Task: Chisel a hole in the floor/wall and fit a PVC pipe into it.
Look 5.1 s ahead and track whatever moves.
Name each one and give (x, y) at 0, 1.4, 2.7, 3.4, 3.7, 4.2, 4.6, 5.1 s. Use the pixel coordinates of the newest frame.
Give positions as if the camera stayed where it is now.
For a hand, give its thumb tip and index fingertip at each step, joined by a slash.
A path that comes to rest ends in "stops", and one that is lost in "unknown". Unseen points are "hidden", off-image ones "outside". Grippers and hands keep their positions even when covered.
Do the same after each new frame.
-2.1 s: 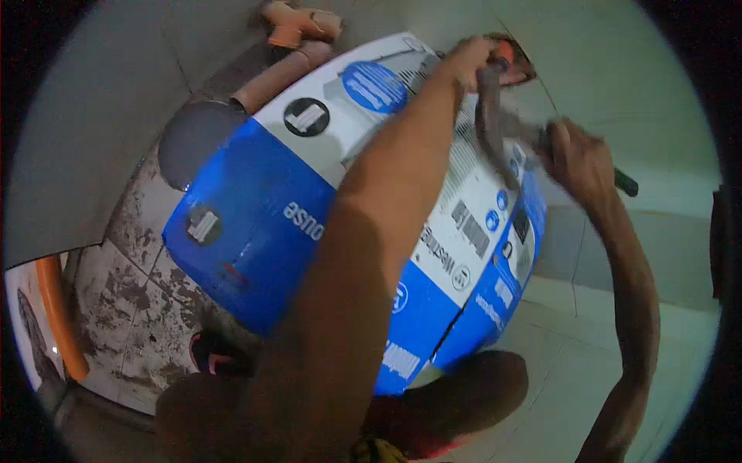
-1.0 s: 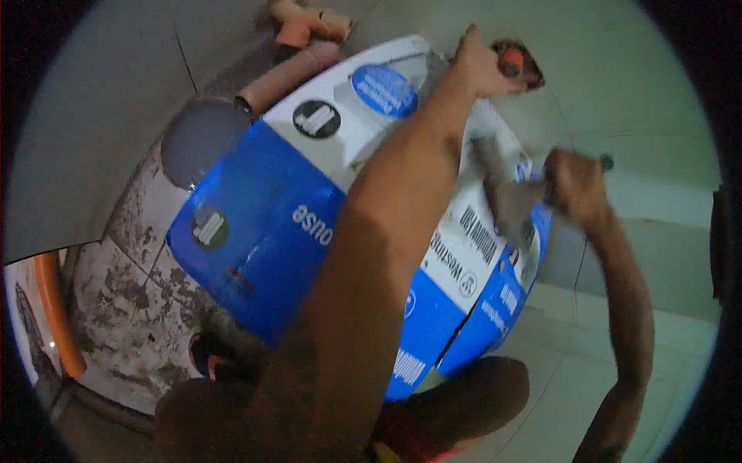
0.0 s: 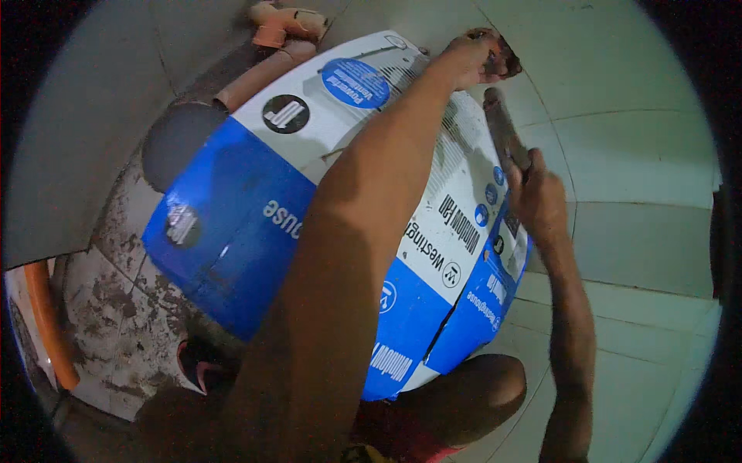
claw hammer with black handle: (518, 156) (490, 211) (485, 128) (497, 158) (509, 177) (536, 196) (508, 189) (495, 188)
chisel with orange handle: (493, 56) (485, 63) (454, 57) (493, 65) (505, 74) (520, 88) (501, 82) (479, 72)
left hand: (495, 35)/(505, 45) (491, 71)/(490, 80) (455, 51)/(465, 55) (494, 61)/(498, 74) (511, 81)/(512, 83) (533, 99)/(526, 93) (513, 95)/(509, 91) (491, 82)/(488, 80)
right hand: (512, 165)/(529, 162) (480, 221)/(504, 226) (491, 149)/(508, 142) (488, 166)/(510, 168) (501, 188)/(522, 191) (529, 204)/(547, 206) (498, 198)/(518, 198) (484, 195)/(508, 190)

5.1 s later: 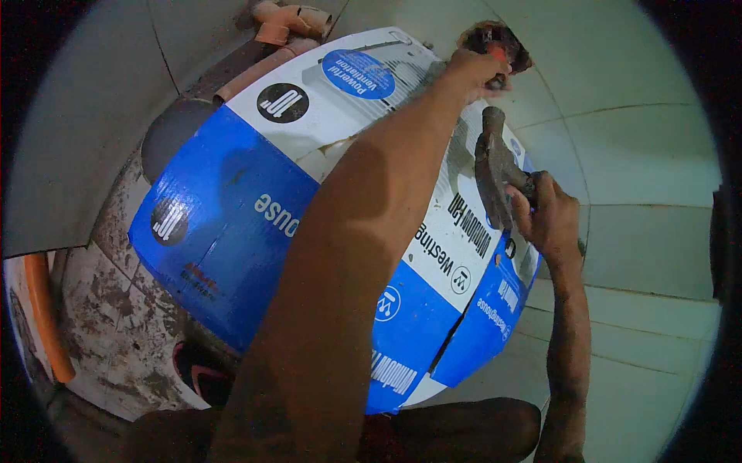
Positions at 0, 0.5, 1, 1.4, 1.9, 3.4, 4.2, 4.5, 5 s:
claw hammer with black handle: (522, 182) (538, 122) (516, 111) (538, 134) (565, 183) (554, 153) (562, 150) (582, 179) (589, 182)
chisel with orange handle: (497, 58) (505, 49) (488, 36) (502, 54) (526, 78) (517, 55) (531, 64) (544, 79) (544, 76)
left hand: (512, 68)/(507, 66) (520, 63)/(516, 61) (499, 51)/(500, 48) (522, 77)/(517, 73) (546, 100)/(535, 91) (527, 50)/(528, 42) (545, 85)/(541, 79) (554, 88)/(549, 86) (556, 95)/(549, 83)
right hand: (510, 190)/(536, 185) (529, 142)/(551, 139) (513, 137)/(534, 125) (527, 151)/(547, 146) (535, 185)/(557, 183) (535, 161)/(555, 156) (537, 162)/(556, 162) (552, 182)/(567, 184) (558, 188)/(576, 185)

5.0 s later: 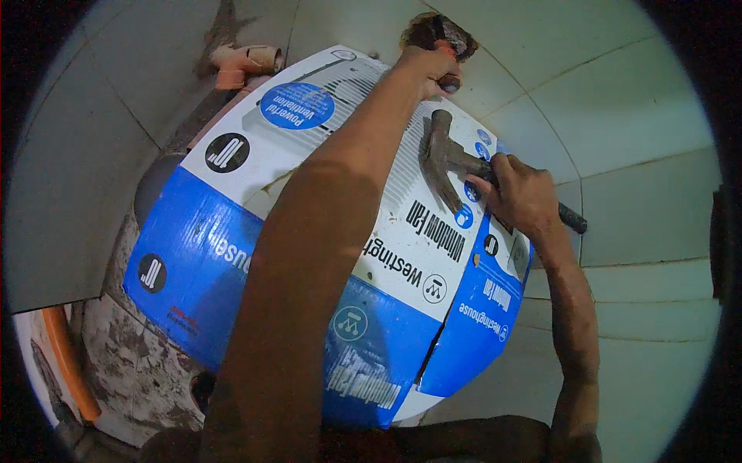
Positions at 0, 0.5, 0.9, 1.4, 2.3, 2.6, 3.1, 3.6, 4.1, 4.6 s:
claw hammer with black handle: (481, 169) (481, 148) (482, 151) (481, 179) (483, 188) (478, 182) (480, 214) (464, 221) stops
chisel with orange handle: (444, 53) (431, 43) (423, 37) (434, 62) (559, 90) (571, 106) (595, 145) (378, 36) (104, 110) (117, 128)
left hand: (463, 70)/(455, 59) (451, 57)/(443, 49) (439, 40)/(430, 35) (446, 64)/(439, 60) (573, 96)/(542, 80) (568, 87)/(554, 69) (587, 158)/(594, 121) (331, 151)/(392, 80) (89, 163)/(97, 133) (106, 172)/(114, 149)
right hand: (474, 181)/(503, 170) (475, 153)/(498, 139) (461, 152)/(485, 134) (465, 185)/(497, 174) (599, 241)/(606, 230) (599, 224)/(605, 217) (610, 246)/(615, 233) outside outside (317, 13)/(323, 16)

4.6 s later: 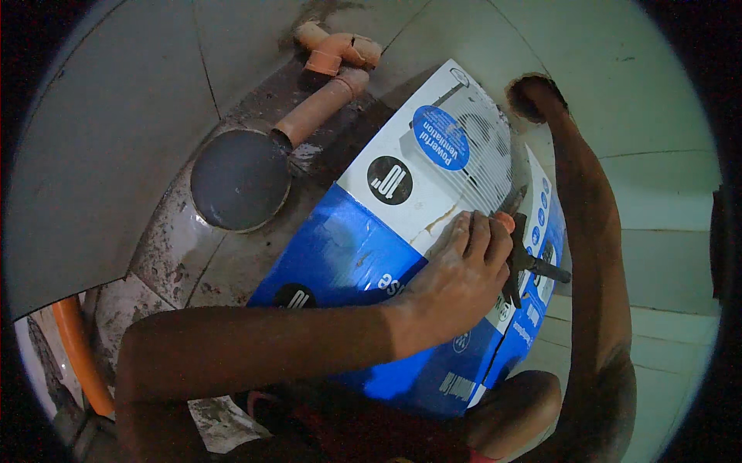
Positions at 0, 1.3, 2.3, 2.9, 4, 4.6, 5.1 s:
chisel with orange handle: (503, 221) (522, 255) (575, 326) (583, 368) (618, 354) (662, 276) (632, 248)
left hand: (488, 276)/(491, 244) (506, 311)/(505, 284) (548, 361)/(554, 346) (553, 397)/(558, 386) (608, 371)/(610, 355) (664, 281)/(655, 281) (641, 249)/(633, 244)
right hand: (511, 80)/(507, 81) (531, 99)/(534, 96) (580, 253)/(577, 238) (592, 284)/(589, 266) (616, 339)/(615, 323) (632, 349)/(638, 338) (636, 325)/(640, 317)

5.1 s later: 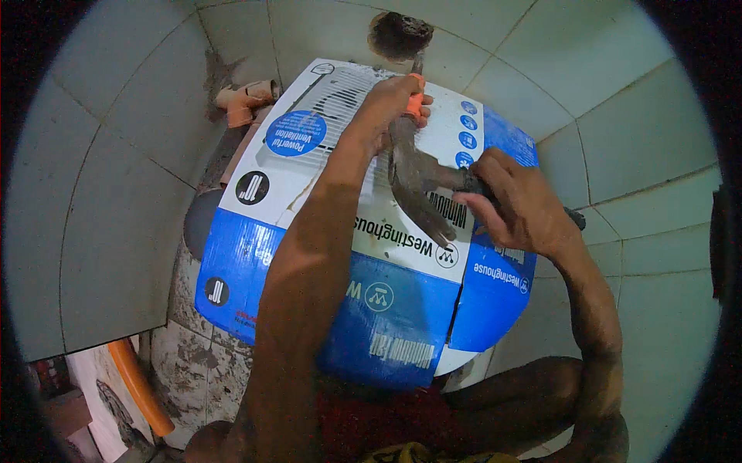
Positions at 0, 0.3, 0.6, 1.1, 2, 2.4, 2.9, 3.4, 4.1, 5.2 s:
claw hammer with black handle: (459, 179) (457, 184) (452, 195) (461, 195) (448, 177) (448, 181) (450, 170) (448, 175) (449, 179) (445, 169)
chisel with orange handle: (415, 93) (419, 93) (430, 100) (440, 106) (435, 113) (414, 111) (415, 99) (393, 95) (409, 103) (391, 107)
left hand: (425, 81)/(428, 86) (422, 82)/(427, 87) (436, 85)/(444, 88) (446, 92)/(456, 95) (441, 97)/(447, 99) (423, 97)/(430, 99) (423, 85)/(430, 90) (406, 83)/(413, 85) (419, 89)/(425, 90) (398, 92)/(407, 96)
right hand: (468, 203)/(488, 182) (469, 210)/(483, 186) (485, 226)/(502, 207) (498, 231)/(515, 211) (467, 230)/(493, 208) (461, 235)/(487, 214) (459, 219)/(487, 195) (447, 225)/(474, 196) (462, 237)/(490, 209) (424, 233)/(450, 207)

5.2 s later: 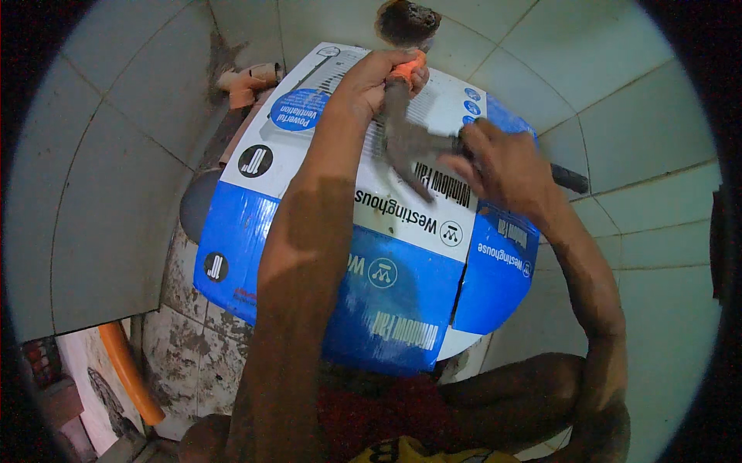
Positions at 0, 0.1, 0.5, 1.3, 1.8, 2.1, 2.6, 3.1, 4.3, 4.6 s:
claw hammer with black handle: (450, 145) (438, 157) (438, 191) (435, 161) (445, 163) (444, 162) (423, 171) (430, 156) (432, 158) (436, 161)
chisel with orange handle: (409, 67) (403, 72) (402, 84) (396, 73) (398, 71) (401, 74) (393, 79) (390, 67) (393, 71) (396, 73)
left hand: (416, 54)/(424, 58) (413, 57)/(421, 62) (414, 63)/(420, 68) (404, 56)/(414, 61) (407, 56)/(413, 60) (413, 59)/(417, 63) (406, 59)/(415, 65) (398, 52)/(406, 59) (405, 57)/(414, 63) (409, 59)/(416, 64)
right hand: (447, 171)/(470, 150) (441, 184)/(467, 162) (436, 197)/(461, 175) (434, 184)/(464, 163) (444, 187)/(472, 162) (445, 186)/(472, 162) (427, 194)/(454, 166) (423, 172)/(451, 148) (433, 178)/(461, 155) (438, 182)/(464, 161)

